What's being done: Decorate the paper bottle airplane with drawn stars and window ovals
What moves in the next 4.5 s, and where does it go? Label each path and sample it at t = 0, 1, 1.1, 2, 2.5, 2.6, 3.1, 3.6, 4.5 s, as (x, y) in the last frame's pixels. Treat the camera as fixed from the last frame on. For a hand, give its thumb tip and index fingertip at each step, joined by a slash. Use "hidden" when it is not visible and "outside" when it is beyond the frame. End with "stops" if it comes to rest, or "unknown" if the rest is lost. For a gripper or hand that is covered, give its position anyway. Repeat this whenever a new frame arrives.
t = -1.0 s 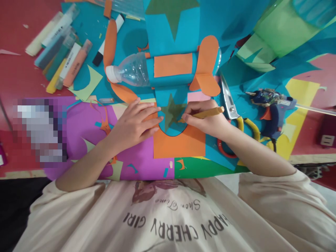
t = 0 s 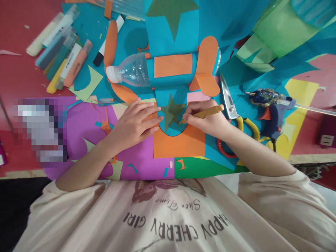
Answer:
right hand: (183, 116)/(193, 122) (184, 112)/(191, 119) (184, 111)/(190, 118) (186, 115)/(195, 121) (184, 110)/(189, 117) (184, 111)/(190, 117) (185, 111)/(190, 118) (186, 109)/(191, 116) (181, 107)/(178, 109)

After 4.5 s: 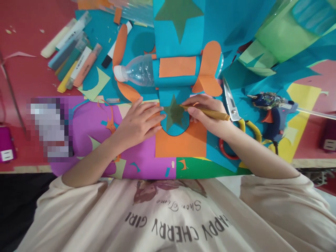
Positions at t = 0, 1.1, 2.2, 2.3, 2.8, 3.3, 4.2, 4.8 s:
left hand: (161, 127)/(165, 118) (185, 152)/(187, 141) (183, 148)/(186, 142) stops
right hand: (184, 108)/(181, 110) (180, 118)/(193, 125) (182, 117)/(194, 122) (182, 116)/(193, 121) (182, 112)/(191, 118) (183, 111)/(193, 118) stops

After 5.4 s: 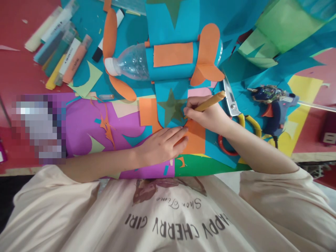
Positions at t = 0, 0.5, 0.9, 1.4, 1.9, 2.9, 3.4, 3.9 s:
ochre yellow marker: (207, 104) (204, 106) (204, 107) (206, 106) (207, 104) (206, 105) (206, 105) (280, 99)
orange paper sheet: (192, 141) (192, 141) (192, 141) (192, 141) (192, 141) (192, 141) (192, 141) (184, 146)
right hand: (183, 111)/(195, 114) (185, 116)/(197, 117) (181, 114)/(192, 118) (180, 111)/(191, 115) (181, 109)/(191, 114) (183, 113)/(194, 116) (181, 111)/(192, 116) (197, 103)/(197, 100)

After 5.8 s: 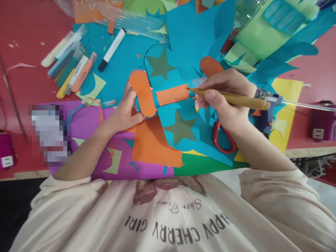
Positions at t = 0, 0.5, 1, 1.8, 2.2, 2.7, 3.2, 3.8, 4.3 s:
paper and bottle airplane: (173, 96) (174, 98) (174, 100) (174, 100) (174, 99) (174, 99) (174, 98) (162, 82) (164, 86)
ochre yellow marker: (231, 99) (209, 89) (207, 92) (202, 97) (209, 91) (206, 89) (205, 93) (228, 76) (196, 110)
right hand: (204, 95)/(202, 94) (174, 79)/(188, 90) (170, 84)/(187, 95) (166, 94)/(182, 103) (172, 87)/(188, 97) (171, 82)/(189, 96) (172, 94)/(185, 102) (206, 56)/(200, 68) (184, 113)/(173, 108)

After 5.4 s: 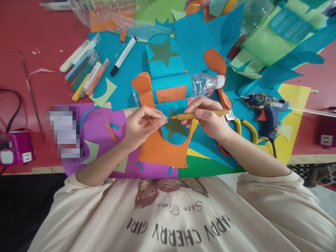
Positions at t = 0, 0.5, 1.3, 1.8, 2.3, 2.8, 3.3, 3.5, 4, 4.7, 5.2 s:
paper and bottle airplane: (172, 91) (172, 91) (172, 91) (172, 91) (172, 91) (172, 91) (172, 91) (172, 91) (178, 98) stops
ochre yellow marker: (200, 115) (186, 130) (103, 87) stops
white marker with green end: (92, 76) (92, 76) (92, 76) (91, 75) (157, 109) (185, 128) (203, 111) (205, 106) (226, 102) (199, 98) (199, 102)
clear cap of white marker: hidden hidden hidden hidden hidden (169, 129) (137, 106) (120, 94) stops
left hand: (166, 123)/(157, 122) (171, 137)/(169, 130) (85, 89)/(80, 79) (90, 87)/(85, 82) (143, 114)/(140, 108) (170, 132)/(170, 133) (124, 105)/(138, 107) (135, 100)/(133, 84) (157, 116)/(148, 92) (160, 117)/(153, 94) (159, 117)/(152, 95)
right hand: (193, 112)/(186, 114) (174, 138)/(172, 133) (193, 120)/(180, 114) (193, 118)/(181, 112) (178, 131)/(170, 116) (178, 132)/(169, 128) (202, 105)/(195, 112) (208, 97)/(199, 107) (215, 100)/(201, 94) (174, 95)/(180, 102) (173, 100)/(179, 109)

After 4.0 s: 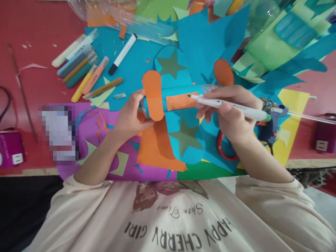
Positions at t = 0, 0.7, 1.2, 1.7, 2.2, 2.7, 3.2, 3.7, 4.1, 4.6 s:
white marker with green end: (230, 108) (204, 104) (203, 108) (209, 105) (204, 102) (209, 105) (205, 108) (205, 102) (204, 104) (206, 103)
left hand: (157, 118)/(149, 93) (160, 119)/(154, 96) (159, 120)/(152, 96) (159, 119)/(153, 96) (159, 118)/(153, 99) stops
right hand: (220, 107)/(205, 99) (177, 98)/(182, 105) (175, 104)/(181, 112) (178, 102)/(185, 111) (177, 97)/(182, 104) (180, 100)/(189, 110) (177, 105)/(187, 114) (181, 96)/(181, 103) (177, 100)/(181, 108) (178, 101)/(184, 109)

